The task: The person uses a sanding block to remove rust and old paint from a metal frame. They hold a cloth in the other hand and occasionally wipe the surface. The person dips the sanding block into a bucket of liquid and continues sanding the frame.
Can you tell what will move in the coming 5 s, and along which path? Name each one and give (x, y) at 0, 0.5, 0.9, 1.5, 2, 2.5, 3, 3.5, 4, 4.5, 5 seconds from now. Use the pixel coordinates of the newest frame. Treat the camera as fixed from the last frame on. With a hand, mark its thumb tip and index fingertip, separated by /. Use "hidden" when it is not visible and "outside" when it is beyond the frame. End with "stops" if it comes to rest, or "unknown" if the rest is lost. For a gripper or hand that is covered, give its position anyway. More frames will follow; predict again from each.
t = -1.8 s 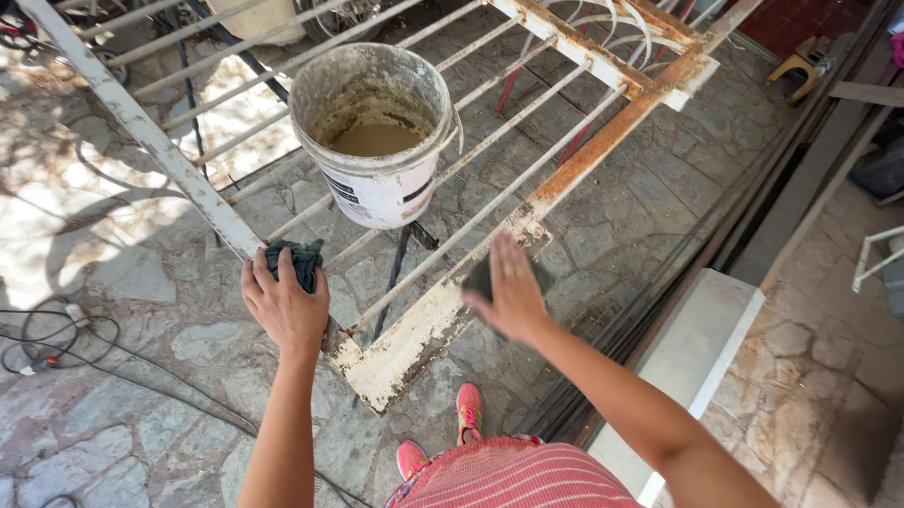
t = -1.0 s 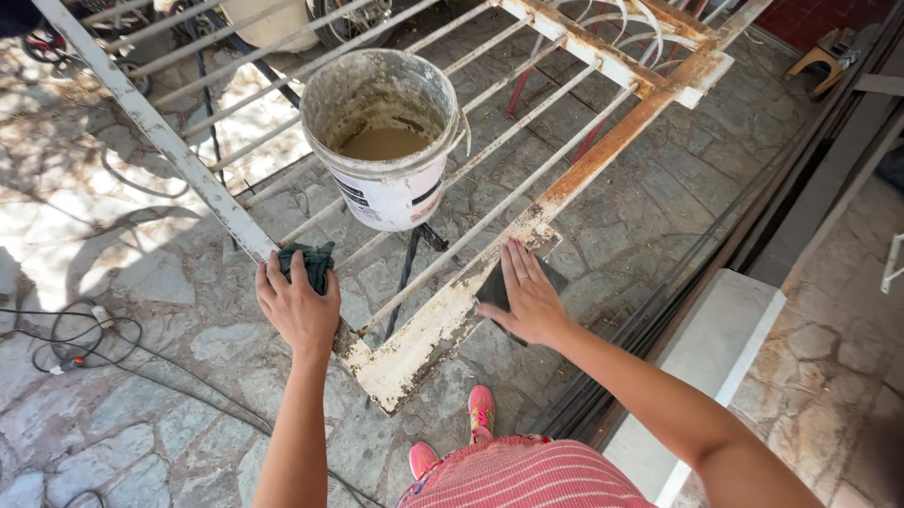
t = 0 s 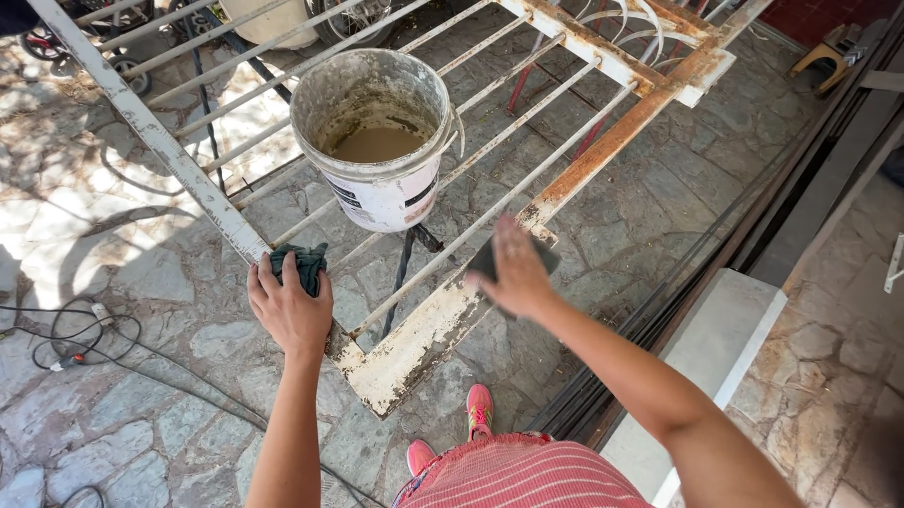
dark gray sanding pad: (511, 262) (520, 253) (499, 283) (538, 269) (541, 266) (540, 263) (536, 270) (531, 280) (531, 279) (521, 287) (534, 274)
right hand: (461, 273)/(495, 224) (469, 243)/(515, 211) (448, 290)/(482, 239) (491, 268)/(532, 228) (493, 264)/(535, 225) (494, 261)/(537, 221) (492, 270)/(532, 227) (485, 285)/(520, 237) (484, 287)/(522, 238) (476, 292)/(514, 244) (487, 276)/(527, 232)

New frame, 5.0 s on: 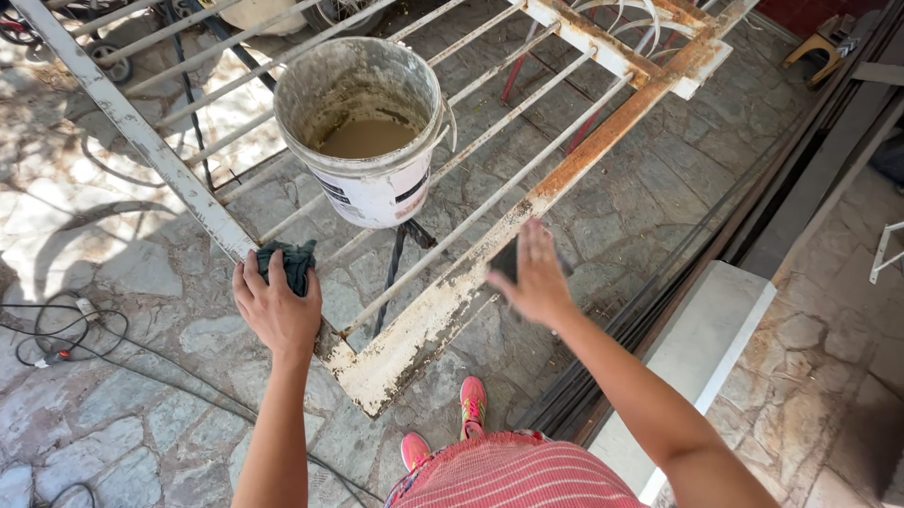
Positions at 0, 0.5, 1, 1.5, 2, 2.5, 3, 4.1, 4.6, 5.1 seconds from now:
dark gray sanding pad: (528, 268) (533, 262) (536, 258) (532, 262) (514, 275) (498, 273) (510, 248) (529, 236) (527, 238) (478, 287)
right hand: (481, 270)/(522, 225) (492, 263)/(539, 221) (494, 259)/(536, 219) (484, 260)/(524, 218) (467, 284)/(503, 231) (444, 292)/(480, 236) (458, 247)/(500, 203) (477, 230)/(526, 196) (480, 218)/(533, 192) (429, 291)/(478, 245)

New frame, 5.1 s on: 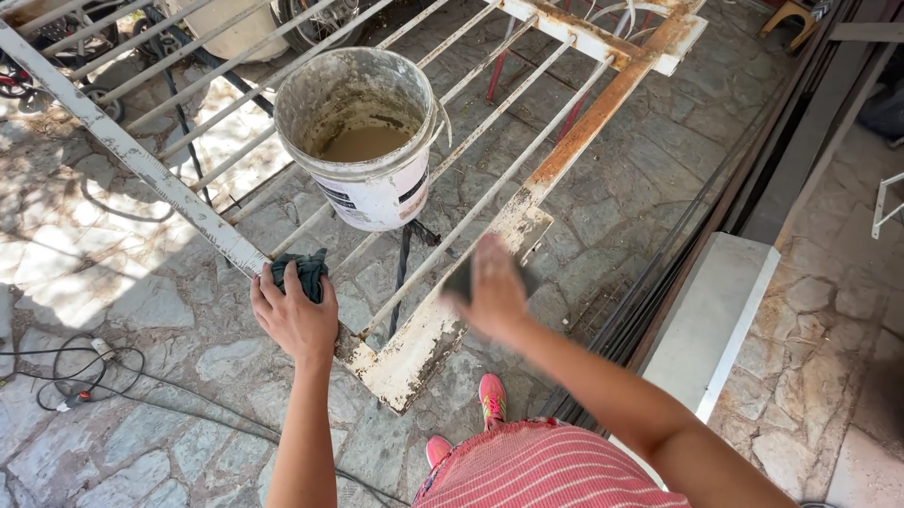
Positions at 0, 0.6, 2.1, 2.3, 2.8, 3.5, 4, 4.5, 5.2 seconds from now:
dark gray sanding pad: (487, 282) (450, 328) (466, 283) (443, 315) (478, 316) (528, 233) (523, 236) (519, 238) (465, 319)
right hand: (440, 291)/(482, 242) (397, 357)/(422, 290) (415, 298)/(454, 245) (394, 347)/(418, 287) (425, 337)/(454, 276) (480, 219)/(526, 191) (474, 227)/(524, 195) (471, 228)/(523, 195) (411, 342)/(444, 277)

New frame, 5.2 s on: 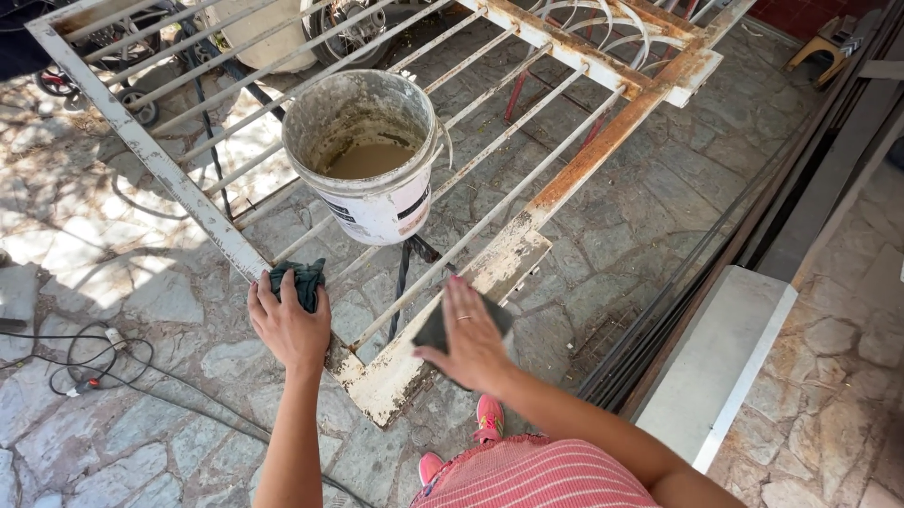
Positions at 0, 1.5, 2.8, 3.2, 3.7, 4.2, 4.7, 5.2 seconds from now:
dark gray sanding pad: (463, 330) (500, 289) (616, 291) (661, 305) (724, 326) (754, 367) (718, 313) (790, 383)
dark green cloth: (298, 282) (238, 346) (512, 265) (519, 244) (409, 364) (525, 227) (403, 395) (533, 251)
left hand: (314, 291)/(288, 273) (212, 345)/(199, 344) (536, 278)/(537, 247) (538, 261)/(546, 231) (431, 391)/(439, 349) (551, 246)/(559, 218) (423, 425)/(431, 381) (562, 269)/(569, 244)
right hand: (409, 349)/(447, 287) (457, 290)/(496, 251) (653, 262)/(667, 259) (695, 275)/(701, 271) (750, 292)/(758, 280) (788, 317)/(784, 317) (713, 251)/(720, 254) (797, 325)/(796, 318)

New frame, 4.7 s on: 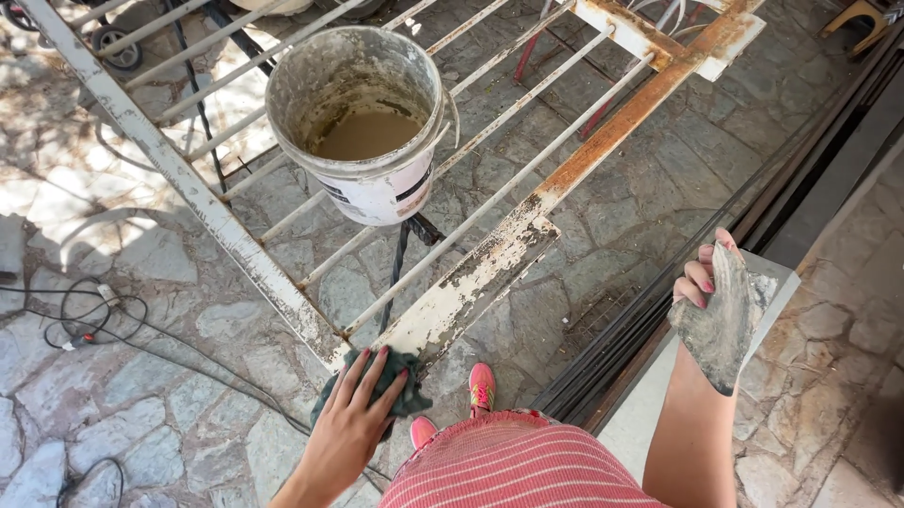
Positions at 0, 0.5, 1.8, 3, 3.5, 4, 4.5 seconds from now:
dark gray sanding pad: (720, 319) (787, 400) (492, 264) (394, 39) hidden hidden hidden
dark green cloth: (376, 387) (527, 235) (375, 367) (380, 360) (402, 343) stops
left hand: (396, 418)/(406, 373) (557, 256)/(566, 229) (396, 388)/(382, 358) (405, 374)/(384, 348) (427, 359)/(404, 333) stops
right hand: (724, 251)/(732, 255) (804, 338)/(805, 332) (485, 247)/(512, 206) outside (377, 132)/(395, 142) (384, 124)/(395, 129) (398, 105)/(401, 114)

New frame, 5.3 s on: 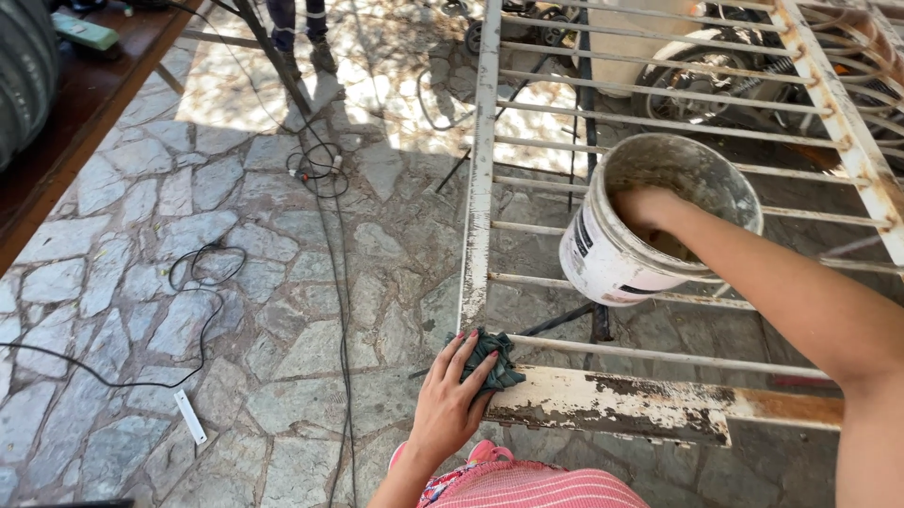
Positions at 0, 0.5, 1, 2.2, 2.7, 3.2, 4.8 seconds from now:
dark gray sanding pad: hidden hidden (654, 178) (877, 326) (603, 404) (594, 399) (627, 408)
dark green cloth: (483, 361) (489, 356) (481, 357) (469, 328) (475, 322) (477, 313) (452, 327)
left hand: (494, 388)/(497, 354) (497, 383)/(499, 350) (488, 384)/(491, 350) (472, 352)/(484, 323) (479, 346)/(488, 319) (482, 337)/(491, 312) unknown
right hand: (615, 207)/(614, 218) (642, 202)/(641, 212) (677, 150)/(682, 151) outside/(898, 340) (567, 448)/(563, 430) (553, 448)/(551, 428) (560, 388)/(623, 369)

